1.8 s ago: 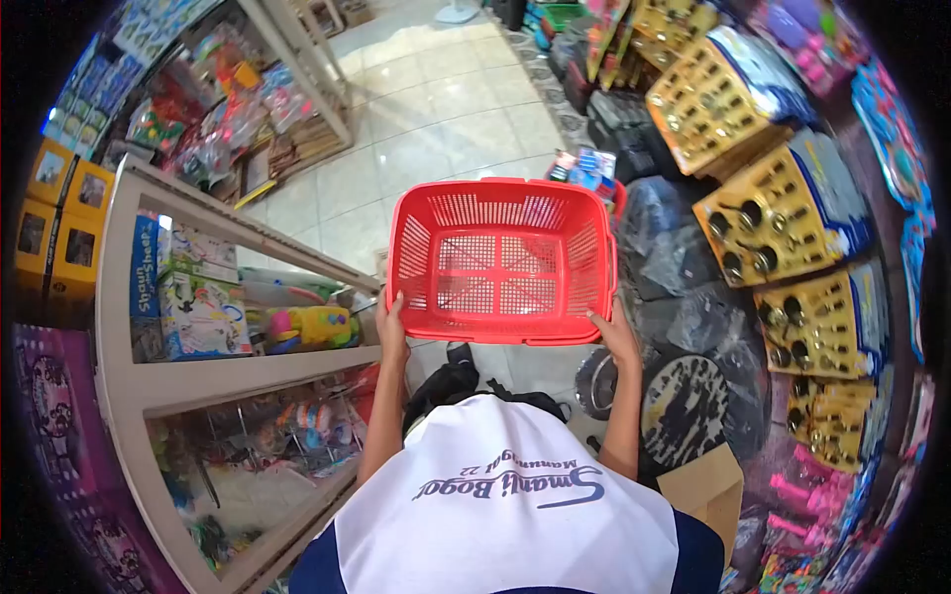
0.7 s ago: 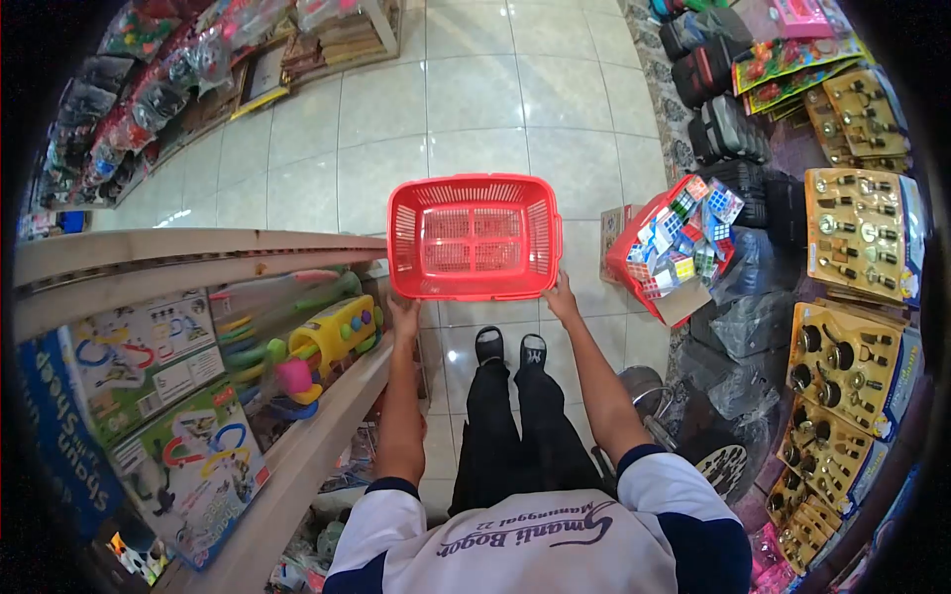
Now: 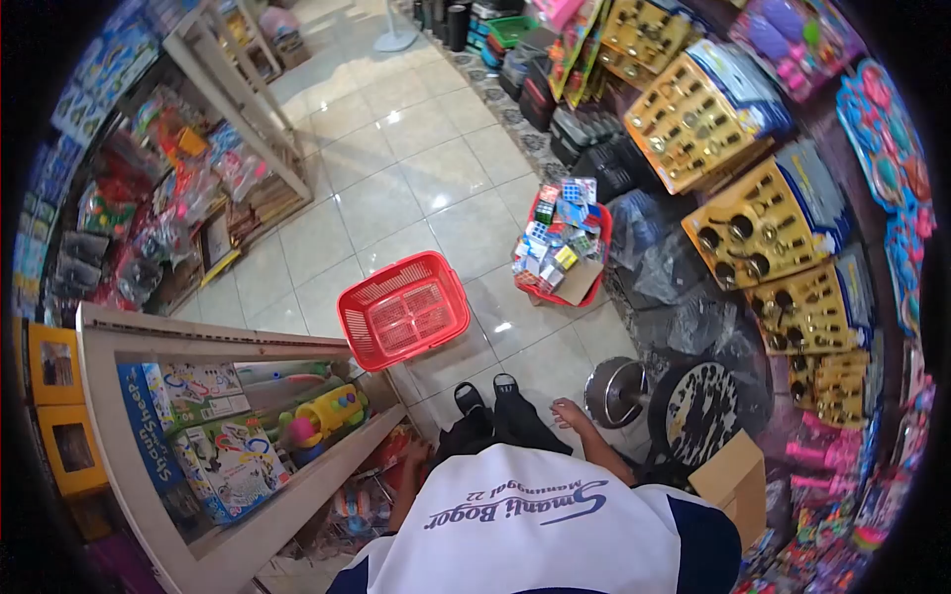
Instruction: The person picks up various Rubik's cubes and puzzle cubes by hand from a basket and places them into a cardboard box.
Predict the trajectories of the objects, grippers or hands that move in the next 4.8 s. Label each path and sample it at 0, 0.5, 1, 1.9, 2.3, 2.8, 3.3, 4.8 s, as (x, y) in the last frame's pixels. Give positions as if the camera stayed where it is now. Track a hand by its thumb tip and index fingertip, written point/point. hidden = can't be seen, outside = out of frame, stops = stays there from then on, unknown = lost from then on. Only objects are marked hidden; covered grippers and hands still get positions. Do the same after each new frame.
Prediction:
red basket of puzzle cubes: (562, 245) (562, 245) (562, 245) (563, 243) (580, 247) (646, 276) (719, 346) (741, 394)
left hand: (432, 441)/(431, 439) (480, 359)/(476, 360) (501, 262)/(495, 268) (524, 235)/(523, 244) (534, 238)/(533, 245) (610, 227)/(607, 240) (713, 280)/(701, 289) (769, 349)/(757, 353)
right hand: (548, 406)/(552, 402) (594, 376)/(596, 374) (610, 283)/(604, 290) (606, 254)/(602, 266) (627, 265)/(620, 279) (677, 327)/(664, 335) (731, 403)/(725, 401) (733, 425)/(724, 424)

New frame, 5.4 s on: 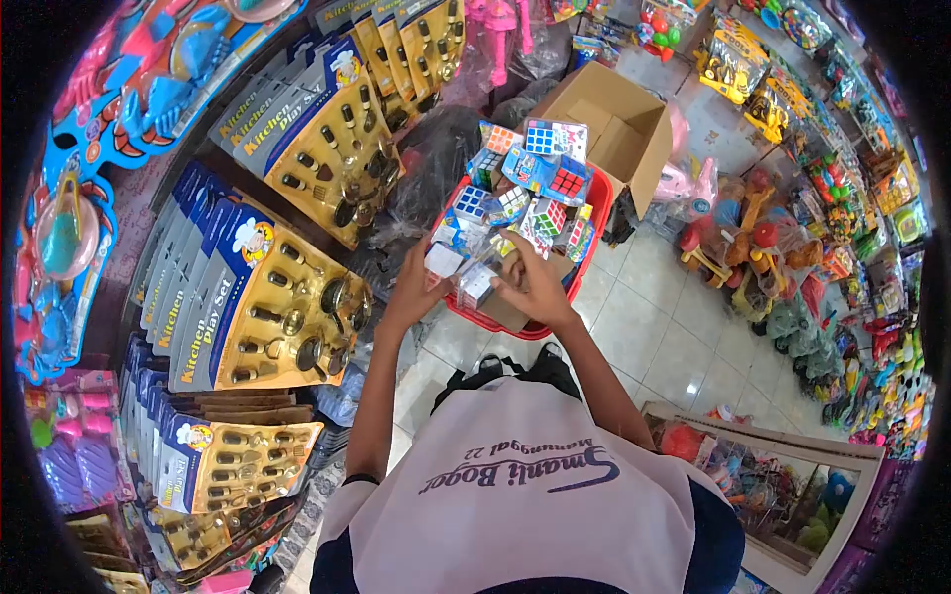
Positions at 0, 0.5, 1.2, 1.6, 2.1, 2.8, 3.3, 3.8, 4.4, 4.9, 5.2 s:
green-faced cube in blue and white pack: (475, 281) (479, 276) (469, 282) (452, 261) (462, 253) (531, 227) (646, 217) (647, 178) (596, 109) (578, 97) (573, 126)
orange-faced cube in white pack: (547, 224) (547, 224) (547, 224) (544, 223) (540, 228) (618, 212) (702, 182) (676, 142) (633, 119) (596, 151) (594, 176)
left hand: (451, 275)/(432, 239) (449, 274)/(441, 249) (464, 244)/(474, 244) (429, 239)/(441, 242) (443, 236)/(442, 253) (512, 197)/(517, 195) (652, 186)/(646, 183) (650, 150)/(650, 152) (596, 80)/(591, 84) (581, 77)/(575, 78) (574, 106)/(569, 106)
right hand: (499, 281)/(504, 241) (502, 273)/(507, 254) (497, 240)/(493, 234) (531, 238)/(543, 199) (542, 245)/(545, 216) (641, 210)/(630, 200) (703, 182)/(690, 175) (674, 171)/(661, 164) (634, 126)/(625, 127) (598, 160)/(593, 155) (599, 181)/(586, 169)

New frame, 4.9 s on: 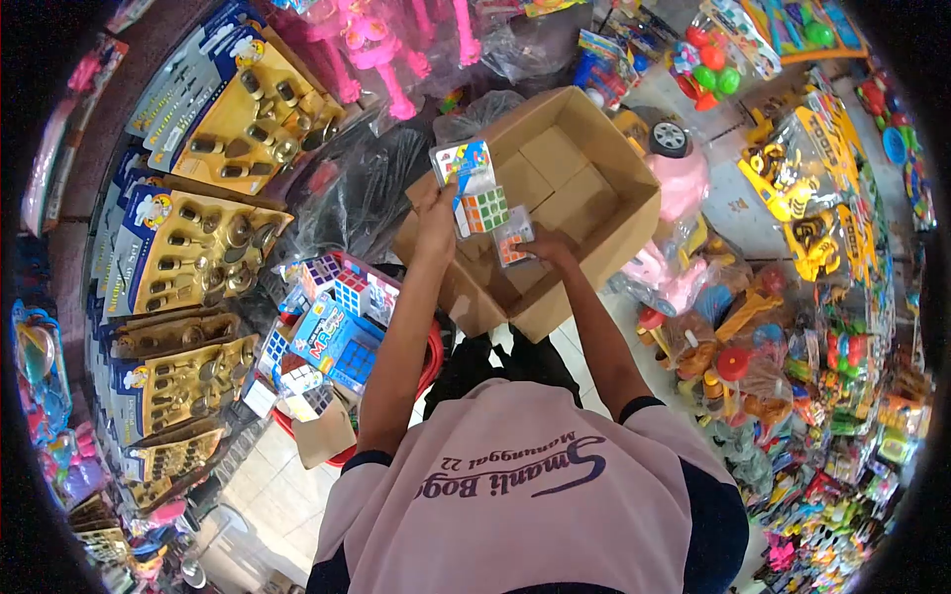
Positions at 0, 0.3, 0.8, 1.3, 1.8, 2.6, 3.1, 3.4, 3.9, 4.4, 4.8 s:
green-faced cube in blue and white pack: (471, 189) (482, 202) (477, 213) (489, 204) (494, 203) (476, 245) (493, 250) (494, 252) (496, 253) (489, 259) (489, 259)
orange-faced cube in white pack: (514, 238) (504, 265) (507, 278) (507, 264) (508, 269) (517, 280) stops
left hand: (455, 178)/(459, 168) (471, 193)/(471, 185) (465, 206)/(465, 199) (483, 207)/(478, 202) (512, 290)/(504, 282) (494, 271)/(492, 267) (477, 248)/(472, 231) (479, 255)/(476, 236) (487, 262)/(478, 237) (530, 344)/(524, 347) (506, 391)/(499, 385)
right hand: (510, 252)/(518, 232) (509, 272)/(505, 246) (519, 269)/(519, 251) (497, 205)/(507, 205) (512, 215)/(502, 181) (494, 252)/(469, 234) (514, 260)/(515, 244) (512, 264)/(509, 254) (522, 259)/(525, 244) (572, 296)/(570, 295) (555, 376)/(555, 377)

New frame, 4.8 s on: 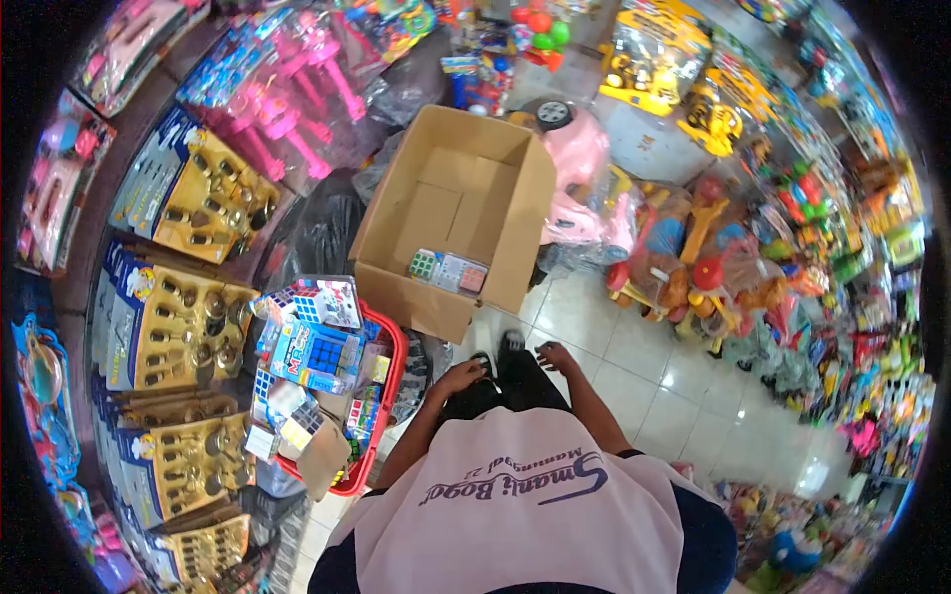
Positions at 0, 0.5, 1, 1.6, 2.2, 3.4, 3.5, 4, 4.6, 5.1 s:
blue-faced cube in white pack: (322, 303) (322, 303) (322, 303) (322, 303) (322, 303) (245, 396) (236, 423) (223, 437) (242, 444) (240, 433)
puzzle cube in blue and white pack: (263, 391) (263, 391) (263, 391) (263, 391) (263, 391) (263, 391) (263, 391) (263, 391) (255, 389) (240, 387)
left hand: (488, 372)/(482, 374) (461, 411)/(456, 409) (443, 469)/(437, 463) (330, 521)/(336, 510) (258, 389)/(257, 373) (207, 400)/(209, 382) (211, 416)/(216, 397) (201, 429)/(208, 421) (220, 432)/(231, 427) (219, 423)/(229, 417)
right hand: (534, 348)/(537, 352) (537, 427)/(538, 427) (515, 482)/(515, 481) (400, 453)/(396, 448) (338, 364)/(346, 355) (251, 383)/(255, 369) (233, 403)/(232, 386) (258, 405)/(245, 384) (262, 401)/(249, 379) (243, 400)/(247, 381)

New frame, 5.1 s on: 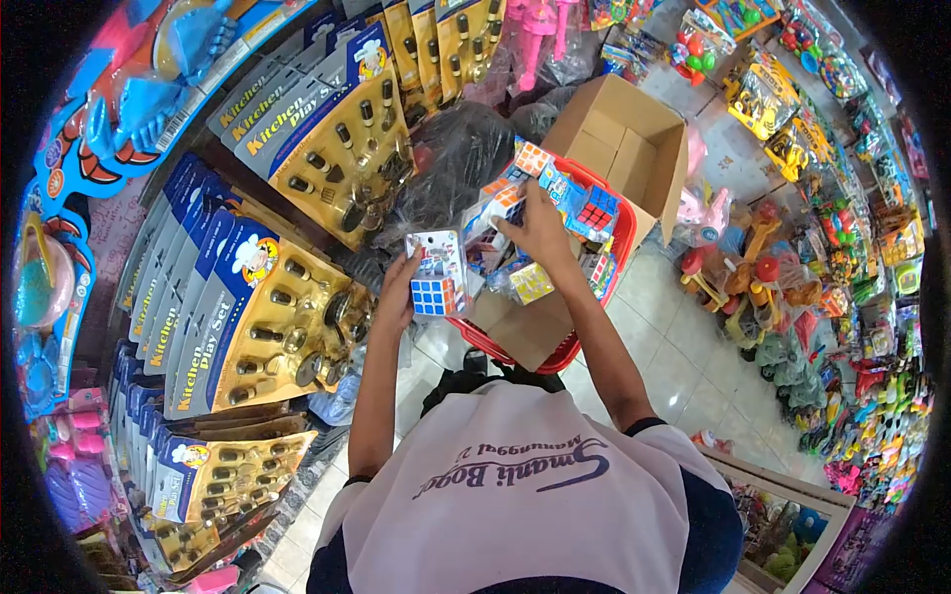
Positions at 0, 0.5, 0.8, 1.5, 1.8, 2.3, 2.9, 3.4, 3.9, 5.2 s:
blue-faced cube in white pack: (434, 276) (433, 254) (466, 255) (656, 283) (685, 286) (699, 256) (643, 137) (605, 136) (601, 140) (619, 137)
puzzle cube in blue and white pack: (498, 203) (559, 191) (585, 209) (680, 241) (710, 273) (706, 254) (692, 164) (641, 147) (622, 186) (646, 163)
left hand: (419, 251)/(429, 250) (412, 234)/(422, 232) (446, 226)/(458, 223) (655, 254)/(660, 250) (686, 258)/(689, 258) (697, 230)/(699, 234) (634, 117)/(636, 125) (595, 121)/(597, 126) (591, 123)/(588, 130) (628, 150)/(611, 133)
right hand: (499, 218)/(524, 195) (558, 203)/(573, 177) (589, 219)/(590, 202) (686, 279)/(678, 264) (716, 307)/(709, 288) (713, 267)/(694, 258) (707, 173)/(693, 169) (649, 164)/(647, 145) (631, 192)/(627, 181) (624, 141)/(616, 145)

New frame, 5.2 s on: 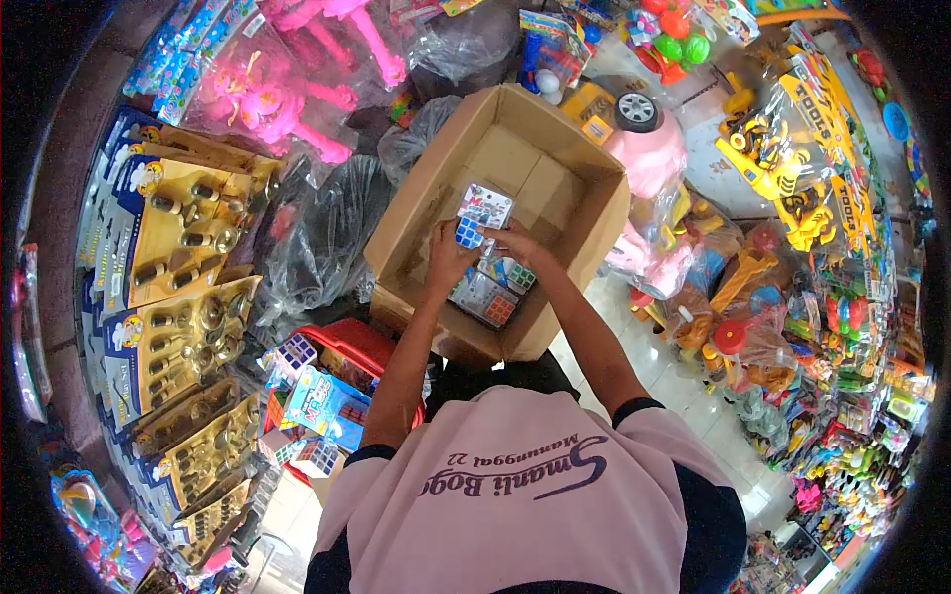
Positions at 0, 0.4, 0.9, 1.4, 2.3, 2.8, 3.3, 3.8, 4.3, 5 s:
blue-faced cube in white pack: (478, 218) (464, 230) (477, 247) (483, 252) (476, 248) stops
left hand: (480, 250)/(459, 220) (446, 249)/(448, 220) (455, 244)/(472, 231) (462, 256)/(482, 235) (512, 377)/(511, 370) (488, 406)/(482, 400) (458, 430)/(453, 424) (442, 481)/(440, 474) (388, 553)/(391, 544) (305, 496)/(295, 488)
right hand: (479, 231)/(481, 222) (513, 280)/(519, 253) (519, 276)/(516, 252) (519, 278)/(515, 257) (570, 317)/(568, 312) (549, 392)/(549, 390) (528, 448)/(529, 442) (491, 486)/(492, 480) (442, 488)/(439, 479) (374, 482)/(369, 476)

